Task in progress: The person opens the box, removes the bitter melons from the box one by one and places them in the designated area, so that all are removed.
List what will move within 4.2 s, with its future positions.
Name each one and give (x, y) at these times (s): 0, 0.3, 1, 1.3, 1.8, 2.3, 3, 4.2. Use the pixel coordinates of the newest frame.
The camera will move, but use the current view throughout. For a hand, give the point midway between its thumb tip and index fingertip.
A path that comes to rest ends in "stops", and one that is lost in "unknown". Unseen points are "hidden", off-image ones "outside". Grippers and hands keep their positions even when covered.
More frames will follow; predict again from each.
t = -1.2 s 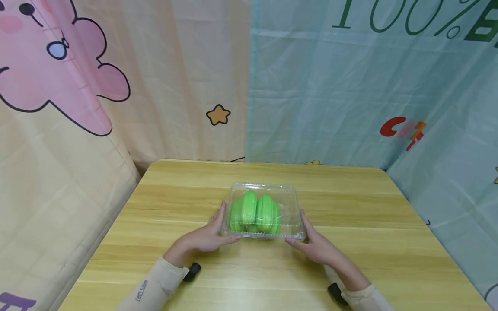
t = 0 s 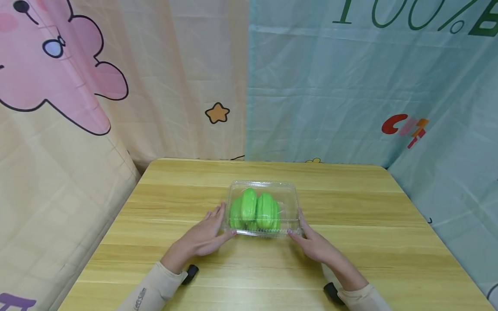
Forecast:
left hand: (227, 217) (226, 218) (224, 218) (224, 222) (223, 218) (227, 193) (228, 196) (229, 211)
right hand: (293, 218) (293, 218) (293, 218) (293, 220) (296, 218) (301, 202) (295, 193) (278, 199)

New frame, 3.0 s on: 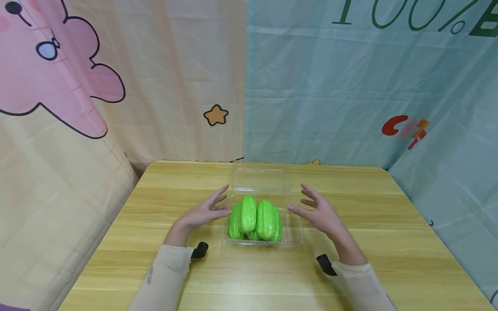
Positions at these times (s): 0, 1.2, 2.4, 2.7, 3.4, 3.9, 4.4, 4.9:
green bitter melon: (265, 219) (265, 219) (265, 219) (268, 221) (267, 221) (269, 221) (270, 220) (282, 210)
left hand: (226, 199) (228, 214) stops
right hand: (294, 196) (277, 202) (266, 211) (264, 211) (263, 214) (264, 215) (266, 215) (279, 206)

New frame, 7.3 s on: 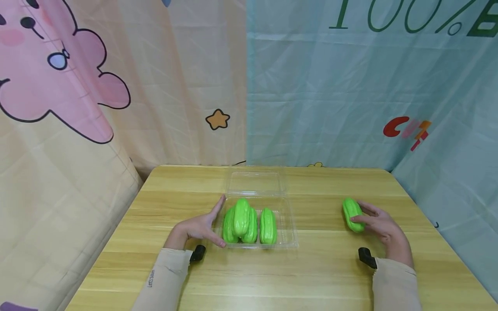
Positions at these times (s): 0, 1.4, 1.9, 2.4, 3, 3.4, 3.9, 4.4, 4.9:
right hand: (354, 211) (369, 199) (362, 187) (343, 186) (316, 192) (302, 196) (285, 204) (274, 213) (263, 217)

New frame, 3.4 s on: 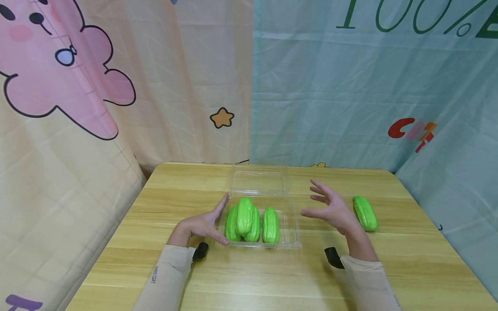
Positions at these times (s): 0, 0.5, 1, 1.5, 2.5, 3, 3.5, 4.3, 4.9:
green bitter melon: (271, 225) (271, 225) (271, 225) (271, 225) (270, 225) (269, 224) (269, 224) (274, 215) (279, 207)
right hand: (305, 196) (288, 203) (277, 212) (266, 216) (263, 222) (262, 223) (263, 225) (267, 214) (275, 206)

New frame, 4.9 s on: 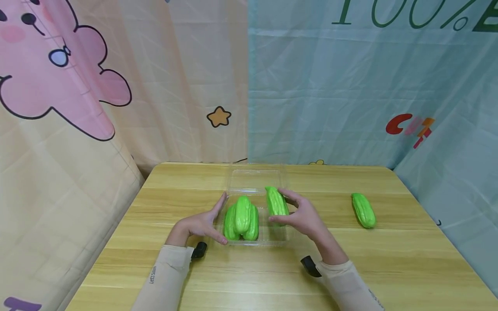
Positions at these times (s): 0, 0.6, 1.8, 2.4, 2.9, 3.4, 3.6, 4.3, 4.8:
green bitter melon: (277, 206) (293, 199) (338, 202) (344, 209) stops
right hand: (272, 204) (290, 196) (336, 200) (343, 206) (342, 208) (340, 205) (335, 196) (311, 191) (277, 202)

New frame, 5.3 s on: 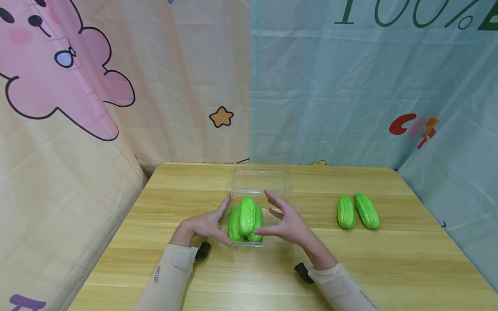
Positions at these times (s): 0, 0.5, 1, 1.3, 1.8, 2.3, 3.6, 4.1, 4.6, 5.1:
green bitter melon: (247, 216) (247, 216) (247, 216) (248, 215) (251, 211) (271, 198) (326, 202) (333, 205) (331, 207) (330, 211)
right hand: (258, 211) (252, 212) (245, 212) (245, 210) (247, 210) (268, 200) (325, 201) (332, 205) (331, 207) (328, 211)

